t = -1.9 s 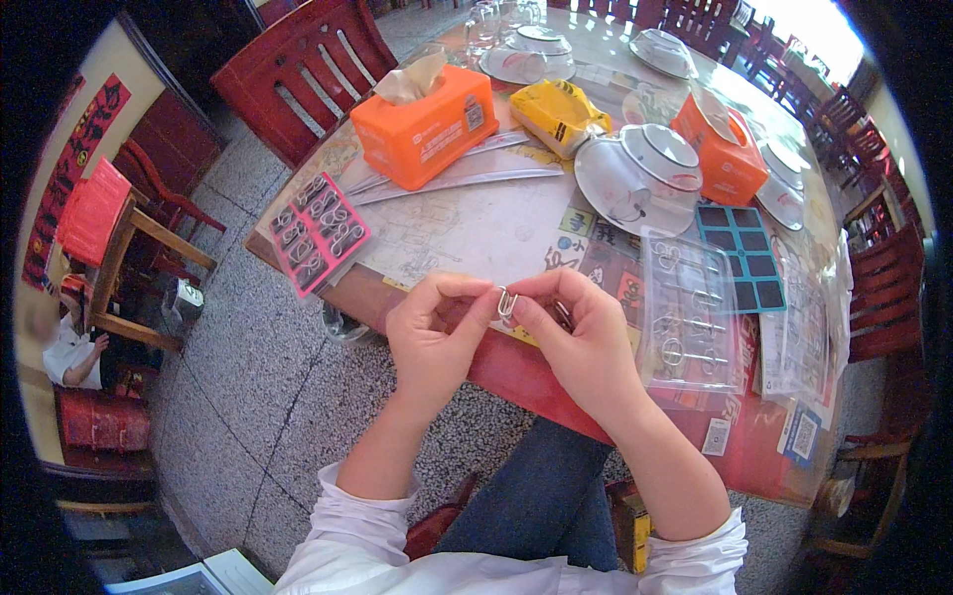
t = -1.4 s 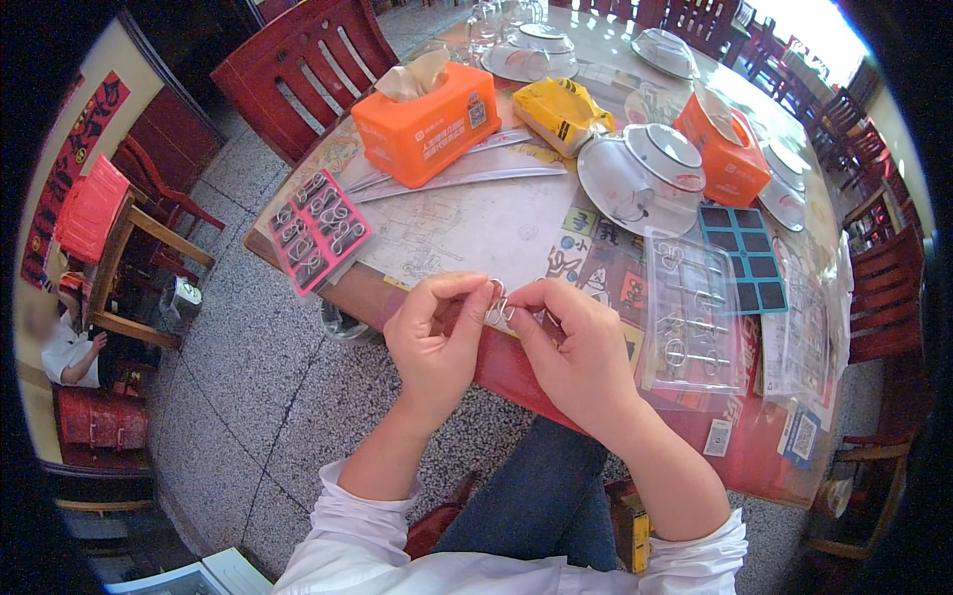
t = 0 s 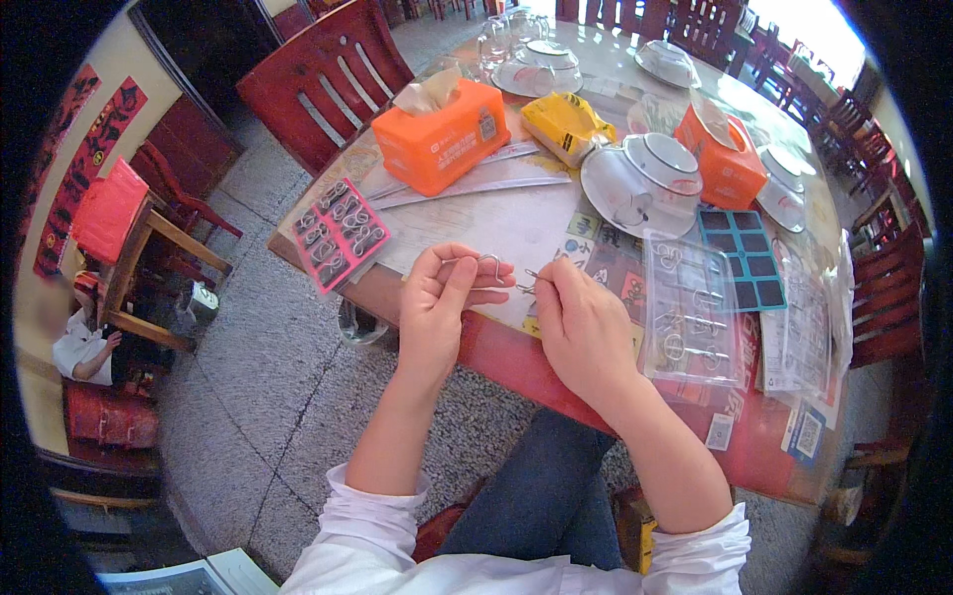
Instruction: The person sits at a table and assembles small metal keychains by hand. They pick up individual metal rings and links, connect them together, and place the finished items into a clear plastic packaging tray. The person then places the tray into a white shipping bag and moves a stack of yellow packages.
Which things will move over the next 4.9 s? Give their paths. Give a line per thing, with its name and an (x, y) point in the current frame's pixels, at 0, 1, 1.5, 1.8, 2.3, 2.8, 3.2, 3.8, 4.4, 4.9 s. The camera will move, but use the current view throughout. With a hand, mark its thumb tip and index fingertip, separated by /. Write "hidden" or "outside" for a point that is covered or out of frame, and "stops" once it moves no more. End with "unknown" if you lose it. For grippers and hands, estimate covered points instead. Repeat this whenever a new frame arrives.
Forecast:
bent silver wire puzzle piece: (485, 271) (493, 271) (493, 269) (503, 267) (509, 270) (505, 267) (501, 269) (515, 272) hidden hidden
bent silver wire puzzle piece: (527, 283) (512, 278) (514, 264) (523, 258) (523, 263) (521, 264) (514, 268) (526, 270) hidden hidden
left hand: (471, 259)/(479, 253) (474, 261)/(480, 254) (473, 269)/(474, 264) (480, 271)/(478, 262) (497, 271)/(493, 265) (487, 265)/(484, 259) (490, 265)/(486, 260) (506, 274)/(498, 261) (515, 283)/(510, 273) (519, 285)/(515, 274)
right hand: (544, 288)/(551, 289) (529, 278)/(539, 279) (530, 265)/(533, 269) (535, 258)/(527, 267) (535, 259)/(536, 264) (527, 276)/(534, 270) (524, 275)/(530, 270) (528, 279)/(530, 275) stops

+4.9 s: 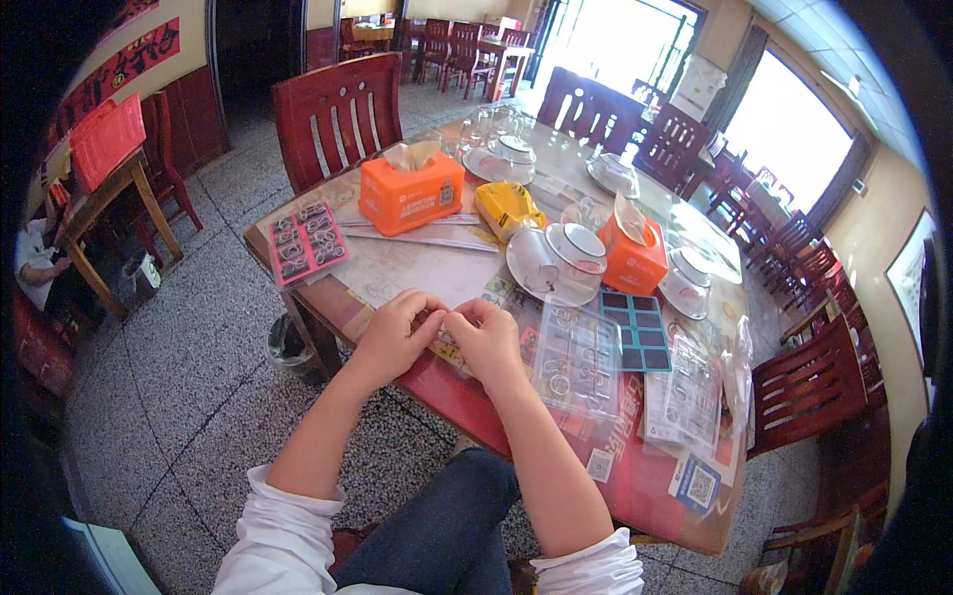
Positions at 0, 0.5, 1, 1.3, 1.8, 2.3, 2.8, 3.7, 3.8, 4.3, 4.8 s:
bent silver wire puzzle piece: hidden (439, 312) (428, 300) (429, 303) (425, 302) (422, 302) (432, 304) (430, 297) (432, 298) (437, 298) (444, 307)
bent silver wire puzzle piece: hidden (445, 317) (436, 304) (436, 304) (440, 302) (437, 305) (438, 308) (439, 300) (442, 298) (457, 291) (452, 295)
left hand: (439, 316)/(438, 308) (437, 318)/(436, 296) (425, 306)/(423, 287) (422, 306)/(422, 288) (425, 307)/(429, 285) (432, 321)/(432, 283) (435, 322)/(435, 293) (429, 309)/(428, 281) (428, 309)/(428, 281) (431, 312)/(433, 280) (436, 321)/(434, 293)
right hand: (449, 318)/(454, 320) (448, 313)/(447, 316) (445, 308)/(443, 313) (446, 307)/(443, 309) (451, 302)/(448, 307) (448, 304)/(444, 310) (444, 305)/(443, 307) (442, 310)/(442, 307) (444, 310)/(443, 307) (463, 297)/(457, 297) (463, 296)/(459, 297)

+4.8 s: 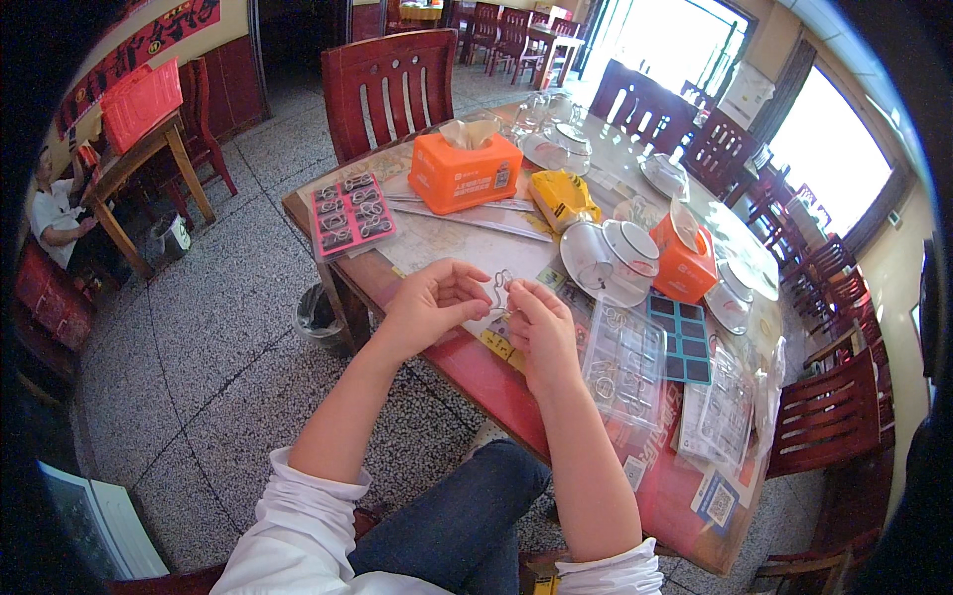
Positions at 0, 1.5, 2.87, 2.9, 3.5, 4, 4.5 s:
clear plastic clamshell tray of metal puzzles: (624, 369) (624, 369) (627, 365) (629, 365) (607, 368) (616, 377) (609, 392)
left hand: (484, 309)/(485, 279) (479, 306)/(472, 264) (469, 301)/(475, 281) (469, 301)/(476, 281) (478, 315)/(487, 296) (480, 314)/(486, 292) (620, 368)/(628, 350)
right hand: (516, 285)/(511, 286) (503, 284)/(496, 298) (637, 437)/(655, 412) (640, 434)/(657, 411) (602, 445)/(630, 425) (621, 433)/(644, 425) (683, 363)/(698, 353)

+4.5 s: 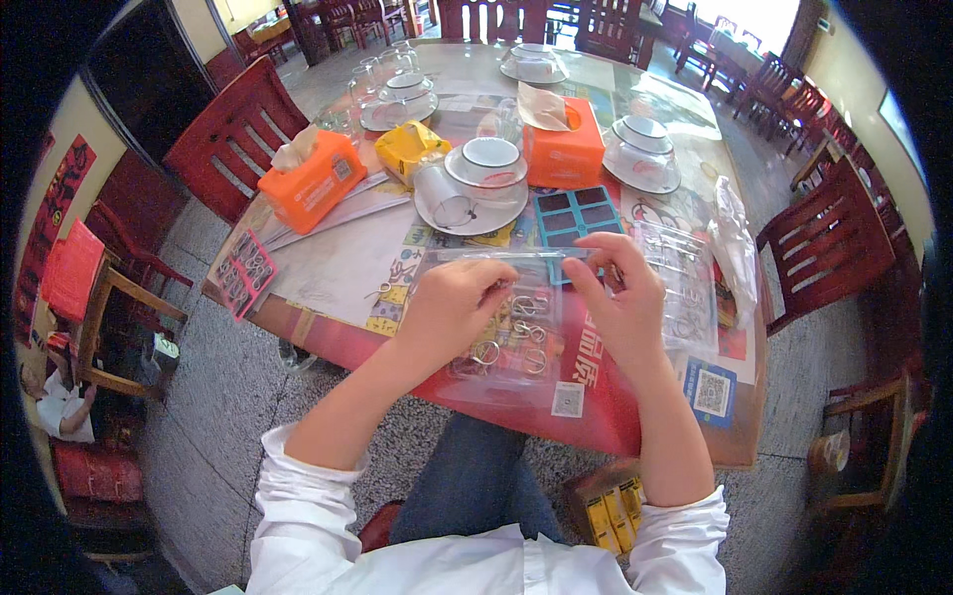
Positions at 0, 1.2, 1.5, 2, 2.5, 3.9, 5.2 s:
bent silver wire puzzle piece: hidden (436, 231) (440, 268) (449, 325) (491, 318) (506, 315) hidden
bent silver wire puzzle piece: hidden (554, 304) (538, 313) (524, 309) (510, 305) (521, 324) hidden
left hand: (509, 298)/(510, 275) (423, 250)/(434, 226) (373, 293)/(369, 276) (438, 328)/(434, 320) (496, 314)/(499, 307) (495, 309)/(507, 320) (506, 319)/(507, 341)
right hand: (572, 267)/(589, 247) (564, 293)/(547, 275) (548, 309)/(528, 280) (549, 295)/(534, 282) (536, 301)/(521, 289) (537, 321)/(532, 306) (530, 332)/(520, 309)

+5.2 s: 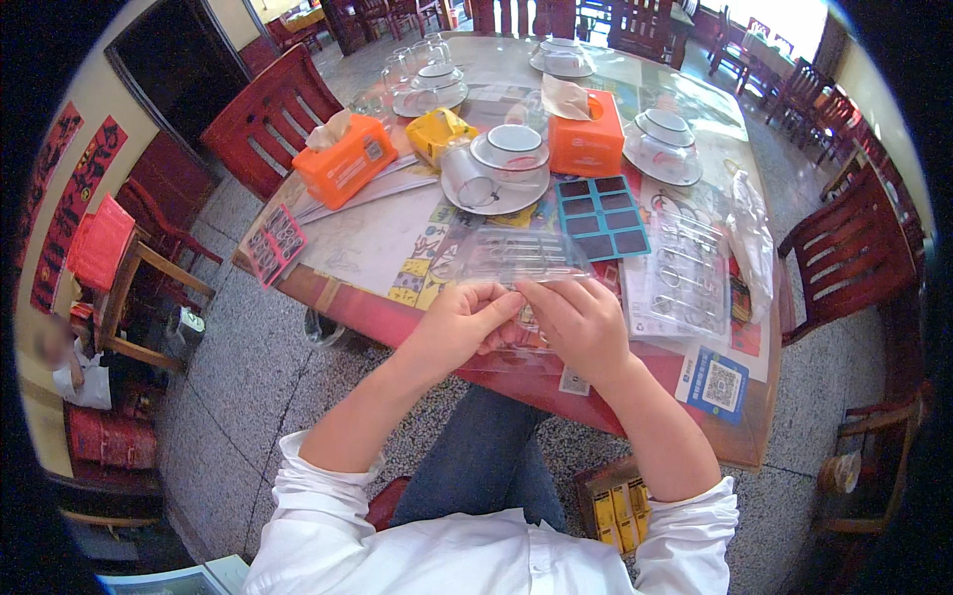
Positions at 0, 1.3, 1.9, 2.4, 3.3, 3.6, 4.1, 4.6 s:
left hand: (516, 292)/(516, 314) (442, 275)/(437, 259) (494, 297)/(492, 286) (492, 297)/(491, 287) (505, 279)/(508, 253) (507, 278)/(513, 253) (499, 271)/(503, 251) (492, 267)/(496, 250)
right hand: (539, 307)/(529, 282) (559, 272)/(559, 236) (555, 275)/(552, 247) (582, 255)/(571, 246) (554, 302)/(558, 294) (553, 296)/(557, 288) (555, 290)/(559, 287) (562, 280)/(564, 277)

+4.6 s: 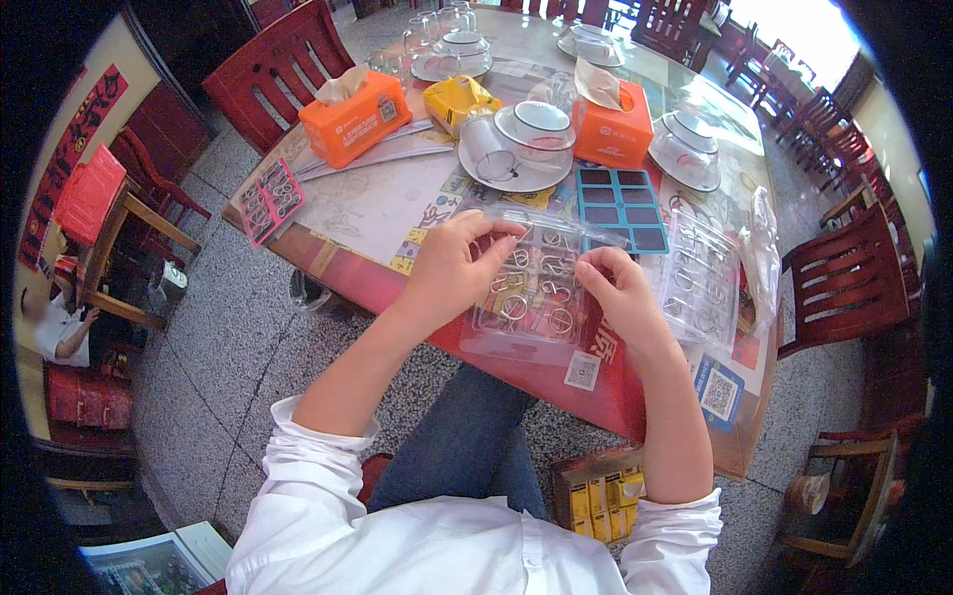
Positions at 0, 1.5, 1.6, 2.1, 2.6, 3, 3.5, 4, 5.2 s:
bent silver wire puzzle piece: hidden hidden (469, 241) (432, 219) hidden hidden hidden (416, 229) (445, 303)
bent silver wire puzzle piece: hidden hidden hidden hidden hidden hidden (587, 270) (552, 265) hidden
left hand: (510, 246)/(515, 229) (485, 240)/(488, 236) (468, 243)/(472, 240) (437, 235)/(430, 223) (502, 250)/(497, 242) (498, 251)/(497, 244) (499, 246)/(499, 238) (412, 225)/(408, 223) (442, 303)/(446, 270)
right hand: (578, 269)/(579, 266) (585, 258)/(577, 255) (585, 256)/(576, 252) (602, 247)/(577, 233) (595, 253)/(575, 240) (606, 253)/(572, 250) (601, 260)/(576, 244) (562, 274)/(546, 245) (561, 279)/(573, 276)

